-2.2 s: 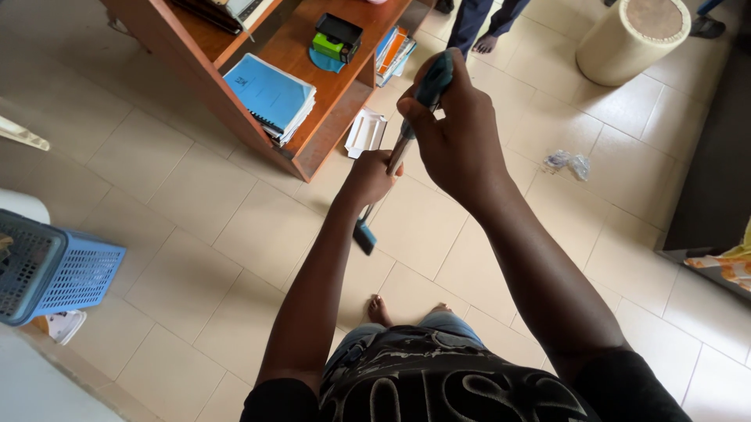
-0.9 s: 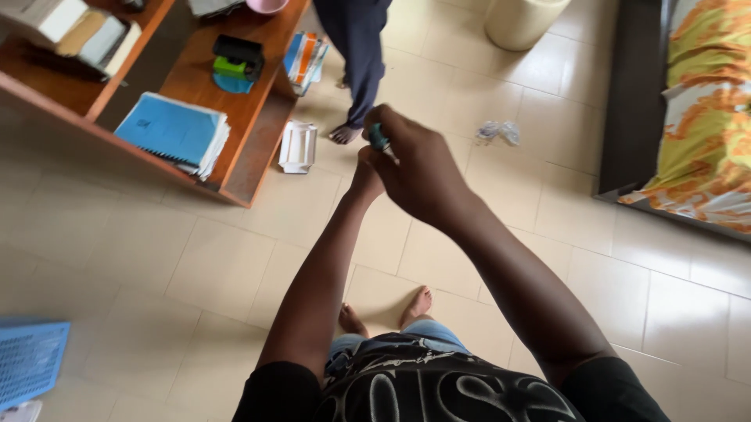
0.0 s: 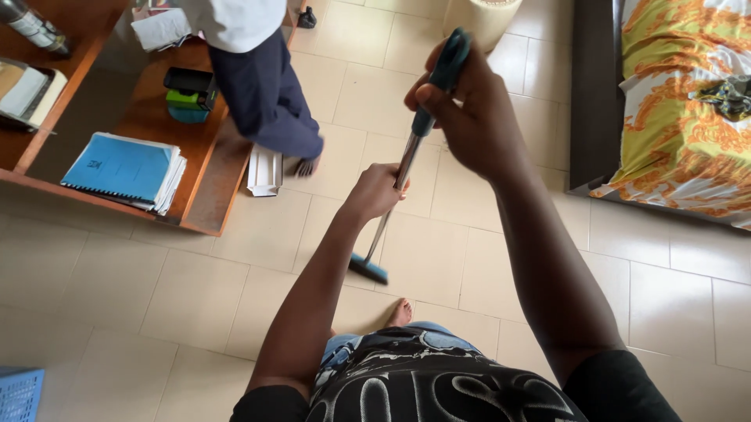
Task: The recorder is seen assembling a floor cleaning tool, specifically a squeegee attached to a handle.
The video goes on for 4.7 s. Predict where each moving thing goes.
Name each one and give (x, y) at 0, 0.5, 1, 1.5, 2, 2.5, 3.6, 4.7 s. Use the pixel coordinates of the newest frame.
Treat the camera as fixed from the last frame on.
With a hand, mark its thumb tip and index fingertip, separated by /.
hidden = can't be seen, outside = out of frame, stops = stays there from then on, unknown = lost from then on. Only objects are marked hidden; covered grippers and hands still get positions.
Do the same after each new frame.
teal broom with metal handle: (402, 176) (438, 146) (496, 129) (523, 165) (521, 130) (529, 90) (578, 114) (659, 54)
left hand: (404, 189)/(402, 193) (431, 156)/(433, 155) (484, 143)/(477, 137) (510, 191)/(496, 183) (503, 150)/(499, 142) (507, 118)/(508, 105) (555, 155)/(561, 142) (609, 102)/(621, 90)
right hand: (418, 83)/(433, 64) (450, 120)/(461, 98) (560, 74)/(589, 44) (620, 58)/(634, 37) (597, 81)/(619, 60) (605, 52)/(627, 30) (679, 19)/(709, 4) outside

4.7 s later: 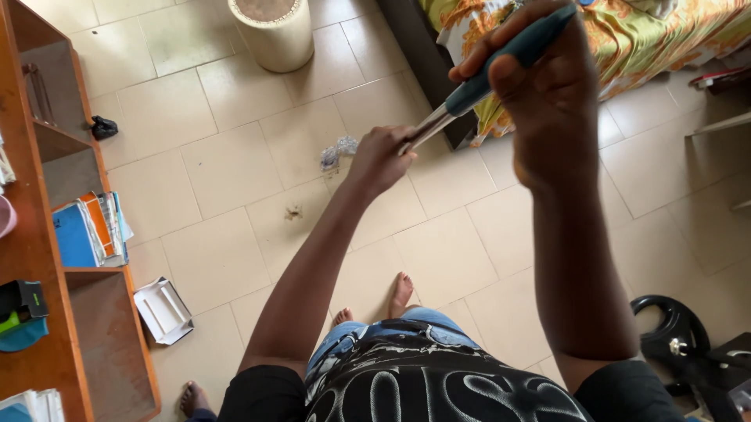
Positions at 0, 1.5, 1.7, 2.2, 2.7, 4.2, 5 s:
teal broom with metal handle: (413, 140) (434, 85) (450, 69) (470, 45) (433, 9) outside outside
crumpled purple-white wrapper: (330, 157) (357, 122) (294, 150) stops
left hand: (413, 154)/(416, 138) (412, 105)/(415, 95) (431, 95)/(430, 86) (471, 86)/(460, 78) (434, 54)/(433, 41) (421, 50)/(422, 45) (375, 21)/(381, 20)
right hand: (496, 60)/(507, 44) (512, 29)/(523, 11) outside outside outside outside outside

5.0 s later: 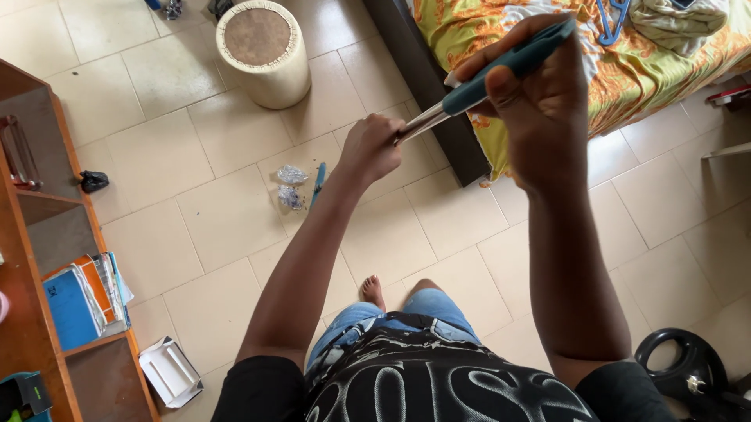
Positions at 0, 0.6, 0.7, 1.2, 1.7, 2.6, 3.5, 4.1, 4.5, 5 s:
teal broom with metal handle: (408, 131) (492, 115) (500, 109) (490, 69) (469, 47) (512, 14) outside outside outside outside
left hand: (390, 142)/(397, 140) (481, 148)/(474, 137) (489, 143)/(484, 131) (467, 102)/(471, 98) (438, 76)/(447, 73) (485, 61)/(486, 59) (376, 6)/(380, 6) outside outside (375, 17)/(379, 15)
right hand: (490, 66)/(510, 44) (530, 36)/(557, 10) (525, 29)/(549, 4) outside outside outside outside outside outside outside

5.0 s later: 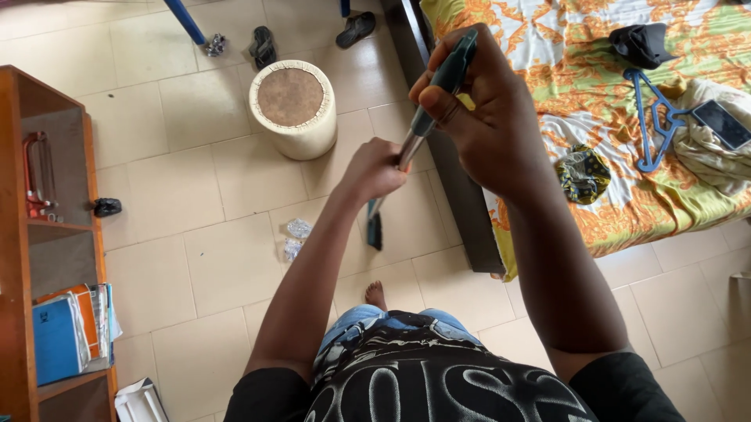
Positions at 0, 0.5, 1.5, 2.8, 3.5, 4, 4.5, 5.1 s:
teal broom with metal handle: (406, 156) (382, 148) (484, 83) (411, 65) (329, 96) (283, 103) (278, 136) (291, 162)
left hand: (401, 174)/(405, 172) (371, 164)/(377, 165) (466, 115)/(466, 111) (385, 95)/(385, 87) (327, 120)/(330, 118) (302, 125)/(285, 118) (294, 171)/(285, 169) (299, 189)/(294, 187)
right hand: (420, 95)/(436, 70) (408, 95)/(420, 70) outside outside (319, 31)/outside outside (197, 18)/outside (251, 112)/(235, 83)

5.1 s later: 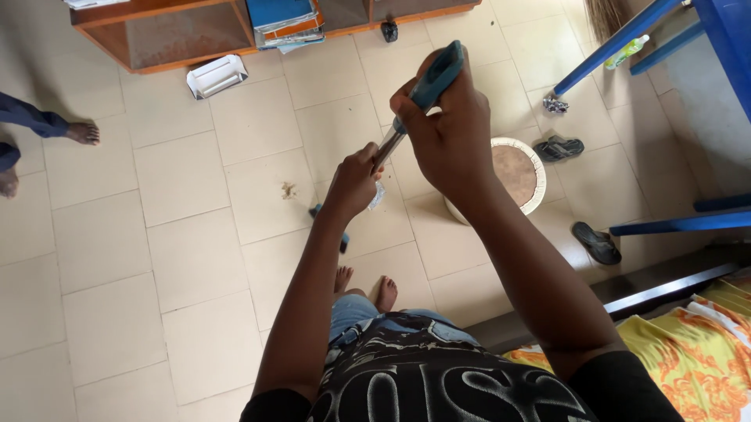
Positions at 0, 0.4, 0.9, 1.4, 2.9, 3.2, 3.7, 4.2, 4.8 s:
teal broom with metal handle: (384, 152) (393, 145) (403, 142) (427, 147) (372, 134) (298, 132) (199, 144) (201, 135) (177, 117)
left hand: (375, 169)/(375, 164) (392, 160)/(393, 151) (408, 145)/(406, 151) (410, 167)/(414, 155) (387, 149)/(383, 130) (315, 154)/(315, 139) (226, 164)/(226, 155) (252, 150)/(246, 144) (252, 137)/(252, 133)
right hand: (398, 96)/(421, 76) (393, 115)/(412, 95) (379, 138)/(396, 118) (473, 75)/(505, 64) (348, 78)/(371, 47) (283, 37)/(309, 16) (162, 69)/(181, 51) (105, 88)/(113, 63) (71, 119)/(76, 88)

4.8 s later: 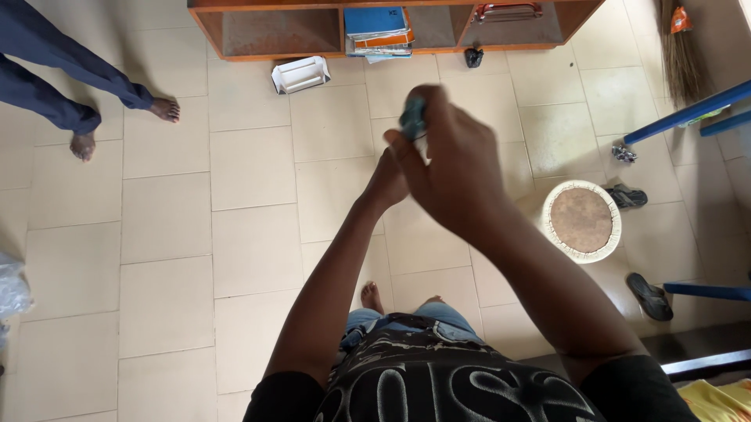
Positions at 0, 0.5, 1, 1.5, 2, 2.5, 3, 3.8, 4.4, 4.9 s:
teal broom with metal handle: (408, 135) (387, 146) (394, 139) (422, 107) (467, 87) (437, 99) (409, 113) (290, 140) (225, 155) (196, 170)
left hand: (432, 156)/(428, 152) (388, 162)/(389, 147) (396, 157)/(393, 145) (445, 129)/(440, 127) (461, 107)/(463, 94) (429, 113)/(430, 109) (406, 124)/(406, 125) (316, 149)/(314, 141) (266, 158)/(269, 145) (246, 169)/(249, 158)
right hand: (389, 136)/(412, 110) (434, 72)/(477, 32) (415, 87)/(444, 53) (419, 101)/(434, 70) (483, 13)/outside (455, 52)/(475, 6) (417, 74)/(431, 28) (255, 103)/(252, 62) (155, 131)/(154, 92) (106, 153)/(100, 110)

